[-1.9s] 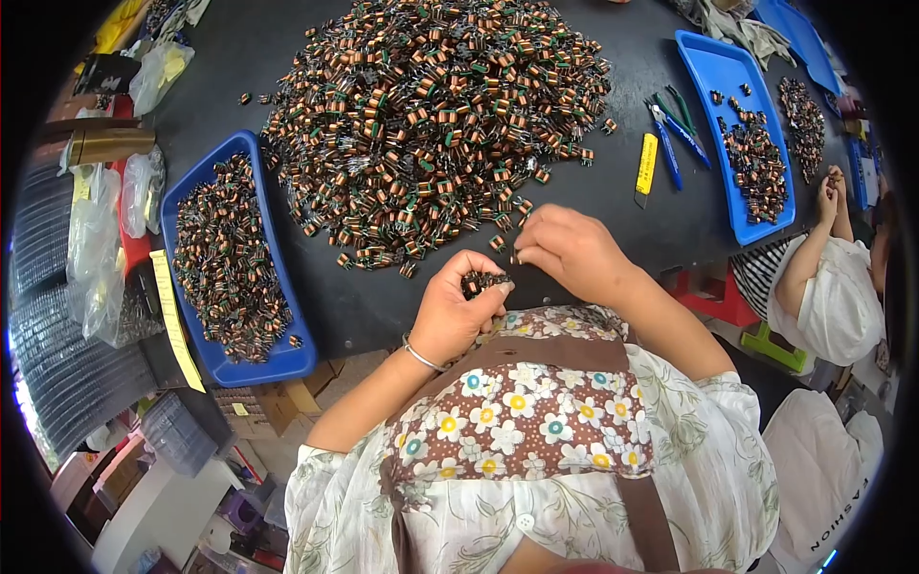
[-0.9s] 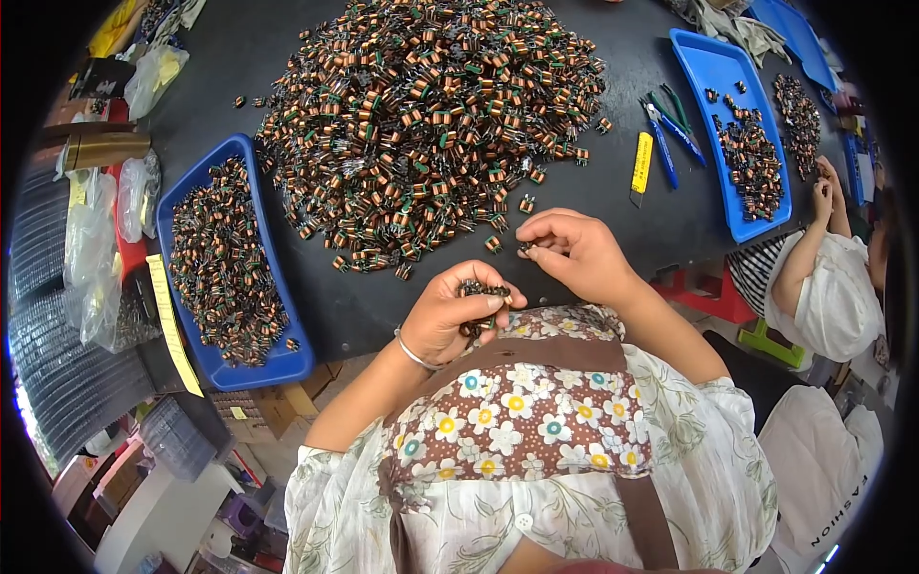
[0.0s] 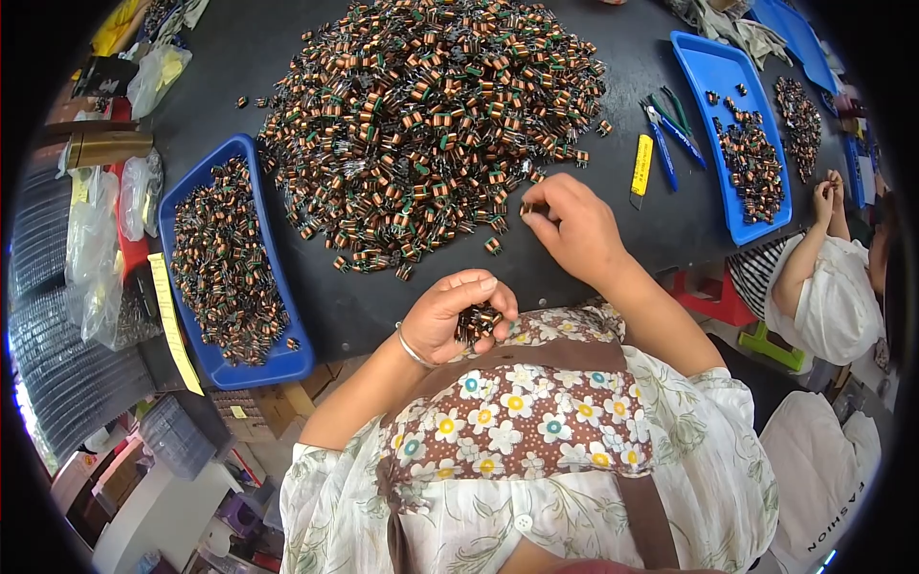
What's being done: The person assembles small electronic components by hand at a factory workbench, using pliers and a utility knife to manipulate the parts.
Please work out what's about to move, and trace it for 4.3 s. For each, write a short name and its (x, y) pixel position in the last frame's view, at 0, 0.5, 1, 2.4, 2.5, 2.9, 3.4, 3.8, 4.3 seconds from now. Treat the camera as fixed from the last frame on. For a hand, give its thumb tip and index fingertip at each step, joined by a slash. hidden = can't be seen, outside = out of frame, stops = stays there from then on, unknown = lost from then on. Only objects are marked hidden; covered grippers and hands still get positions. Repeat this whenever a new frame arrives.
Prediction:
handful of copper coil components: (478, 321) (475, 290) (472, 283) hidden hidden hidden hidden hidden hidden
small copper coil component: (492, 245) (492, 245) (492, 245) (504, 270) hidden hidden hidden hidden hidden
left hand: (485, 282)/(501, 299) (490, 279)/(488, 272) (491, 281)/(483, 274) (421, 294)/(418, 284) (492, 318)/(470, 296) (487, 313)/(481, 303) (479, 316)/(476, 306) (481, 272)/(501, 291) (490, 273)/(503, 305)
right hand: (535, 212)/(538, 202) (511, 250)/(502, 240) (512, 265)/(511, 260) (518, 276)/(508, 262) (504, 284)/(498, 272) (530, 284)/(534, 274) (527, 283)/(525, 267) (521, 290)/(512, 278) (615, 131)/(600, 99)

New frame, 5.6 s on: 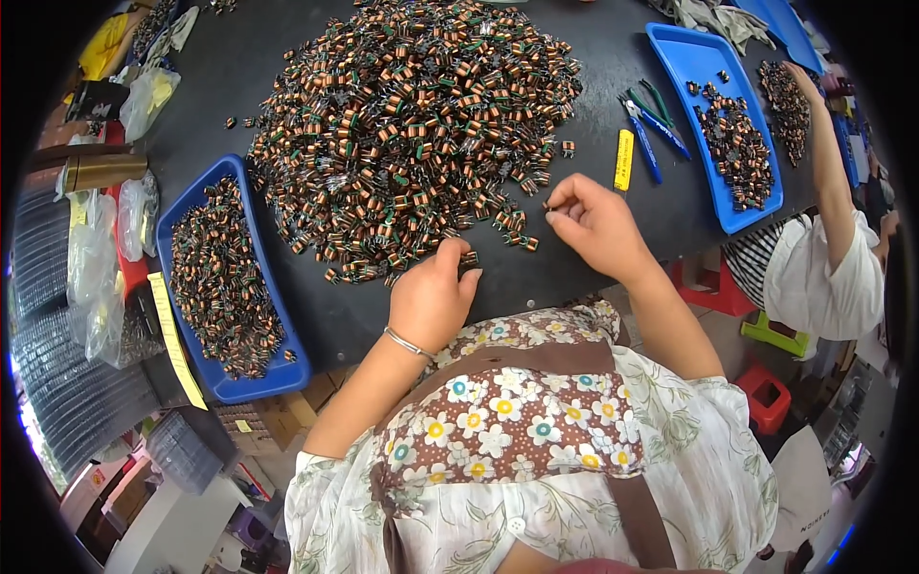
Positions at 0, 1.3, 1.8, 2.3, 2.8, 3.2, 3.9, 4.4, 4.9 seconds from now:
handful of copper coil components: hidden (485, 289) (485, 288) (483, 291) (481, 290) (478, 292) (475, 311) (477, 321) (467, 322)
left hand: (470, 271)/(462, 246) (500, 293)/(501, 282) (494, 288)/(496, 281) (499, 294)/(497, 284) (499, 294)/(494, 284) (498, 292)/(492, 286) (486, 305)/(488, 305) (477, 283)/(494, 309) (478, 282)/(501, 293)
right hand: (555, 216)/(558, 207) (517, 283)/(508, 272) (560, 261)/(550, 246) (520, 285)/(512, 269) (519, 287)/(519, 273) (517, 234)/(525, 213) (513, 267)/(502, 250) (523, 250)/(519, 243) (530, 225)/(527, 215)

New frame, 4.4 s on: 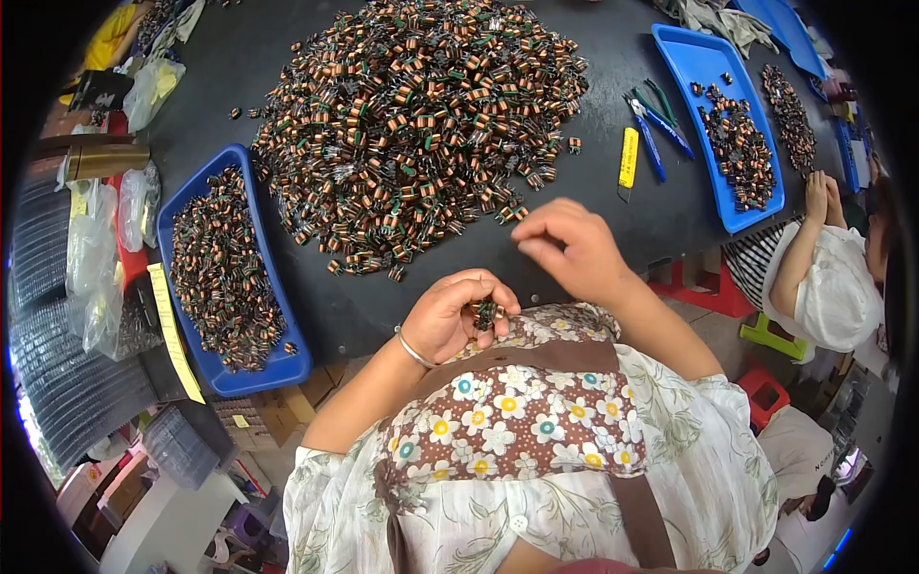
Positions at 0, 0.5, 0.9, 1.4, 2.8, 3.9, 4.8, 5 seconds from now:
handful of copper coil components: (482, 313) (473, 314) (481, 292) (477, 277) (469, 280) (466, 288) (467, 317) (461, 317)
left hand: (483, 274)/(500, 301) (484, 273)/(507, 285) (500, 284)/(504, 280) (492, 275)/(491, 267) (484, 282)/(480, 272) (484, 285)/(478, 280) (470, 281)/(487, 294) (470, 283)/(483, 284)
right hand: (529, 243)/(526, 235) (536, 218)/(533, 208) (520, 238)/(512, 224) (510, 273)/(506, 262) (513, 260)/(513, 248) (521, 266)/(501, 247) (500, 236)/(497, 223) (493, 237)/(492, 222)

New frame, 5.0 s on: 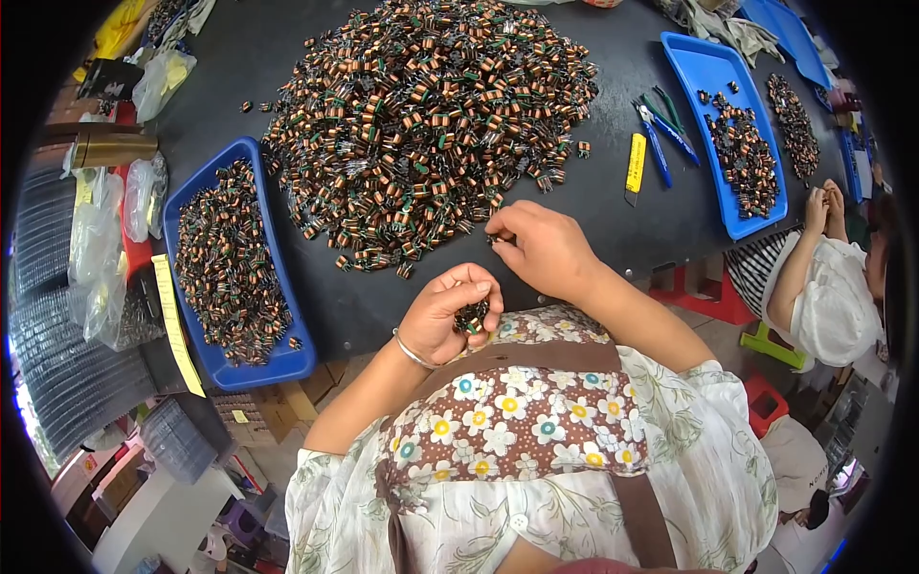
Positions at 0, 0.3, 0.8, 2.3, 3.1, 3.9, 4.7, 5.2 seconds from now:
handful of copper coil components: (470, 316) (470, 293) (475, 288) (481, 281) (480, 292) (483, 314) (300, 294) hidden
small copper coil component: (495, 238) (496, 264) hidden hidden hidden hidden hidden hidden
left hand: (479, 282)/(491, 284) (490, 275)/(488, 261) (495, 278)/(492, 268) (502, 279)/(492, 269) (497, 288)/(492, 280) (496, 302)/(508, 292) (272, 266)/(291, 253) (157, 304)/(153, 285)
right hand: (502, 238)/(502, 223) (505, 271)/(503, 259) (548, 190)/(545, 183) (519, 271)/(514, 255) (530, 253)/(518, 237) (523, 290)/(508, 274) (519, 248)/(518, 232) (518, 244)/(519, 237)

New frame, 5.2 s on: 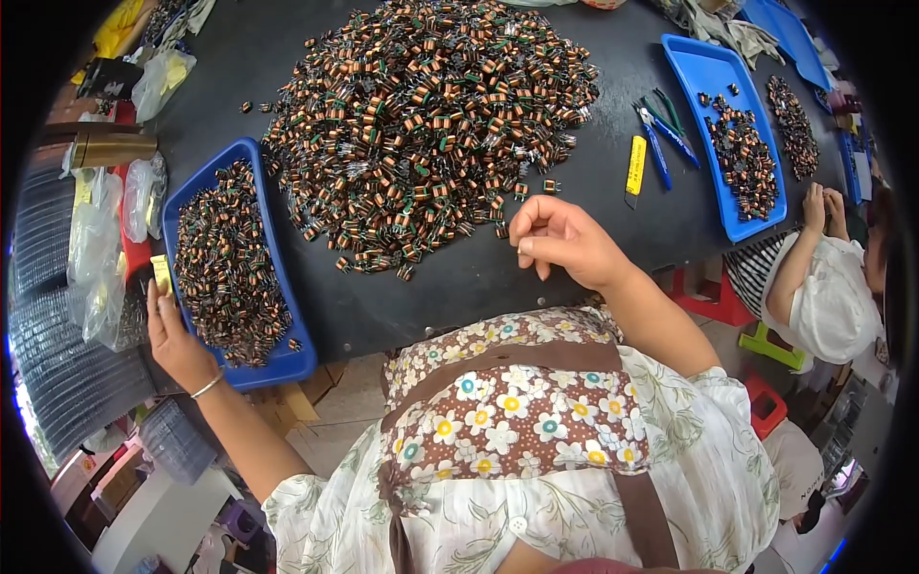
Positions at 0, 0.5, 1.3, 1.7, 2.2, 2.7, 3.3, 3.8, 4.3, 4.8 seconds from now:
small copper coil component: (551, 187) (551, 187) (551, 187) (537, 210) hidden hidden hidden hidden hidden hidden
left hand: (157, 301)/(153, 282) (486, 282)/(503, 267) (503, 278)/(504, 274) (501, 280)/(501, 274) (504, 284)/(499, 276) (501, 284)/(495, 276) (504, 284)/(499, 273) (495, 278)/(491, 269) stops
right hand: (521, 244)/(521, 237) (509, 238)/(512, 221) (516, 277)/(513, 268) (545, 219)/(546, 203) (550, 214)/(537, 198) (545, 214)/(546, 198) (524, 266)/(521, 255) (528, 253)/(529, 238) (518, 248)/(516, 233) (515, 240)/(515, 231)

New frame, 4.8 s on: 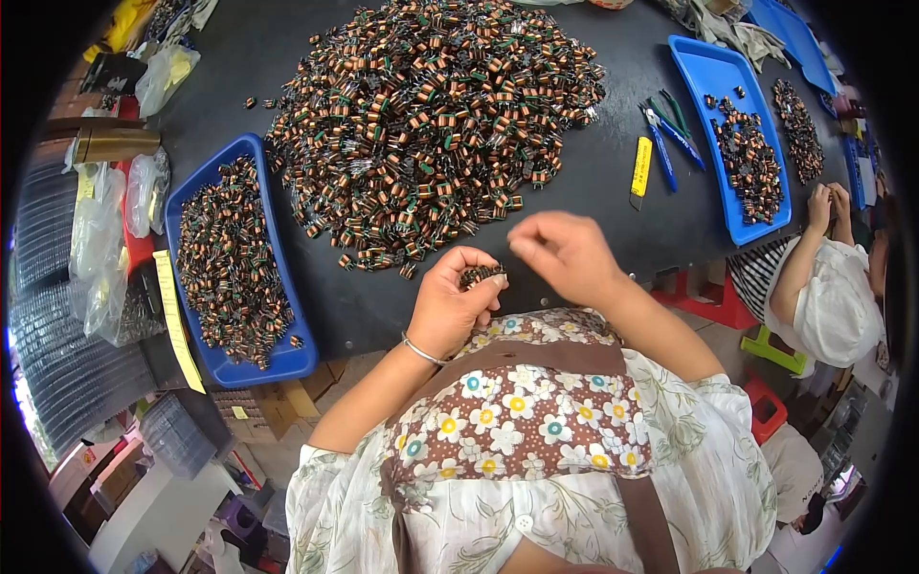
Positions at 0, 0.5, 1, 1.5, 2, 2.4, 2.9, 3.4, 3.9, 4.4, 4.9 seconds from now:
handful of copper coil components: (481, 276) (479, 278) (482, 283) (483, 285) (492, 308) (479, 321) (482, 320) (481, 320) (486, 287) (486, 281) (478, 283)
left hand: (499, 280)/(492, 266) (497, 281)/(489, 270) (502, 284)/(496, 274) (503, 287)/(496, 278) (503, 308)/(507, 304) (496, 278)/(505, 296) (495, 279)/(514, 297) (505, 294)/(516, 279) (504, 283)/(501, 280) (501, 281)/(497, 274) (493, 284)/(489, 274)
right hand: (519, 241)/(519, 232) (519, 246)/(518, 226) (521, 261)/(516, 254) (547, 216)/(546, 197) (530, 258)/(530, 247) (525, 265)/(526, 254) (532, 210)/(530, 199) (527, 226)/(522, 207) (531, 234)/(532, 216) (510, 287)/(507, 267) (512, 254)/(506, 244)

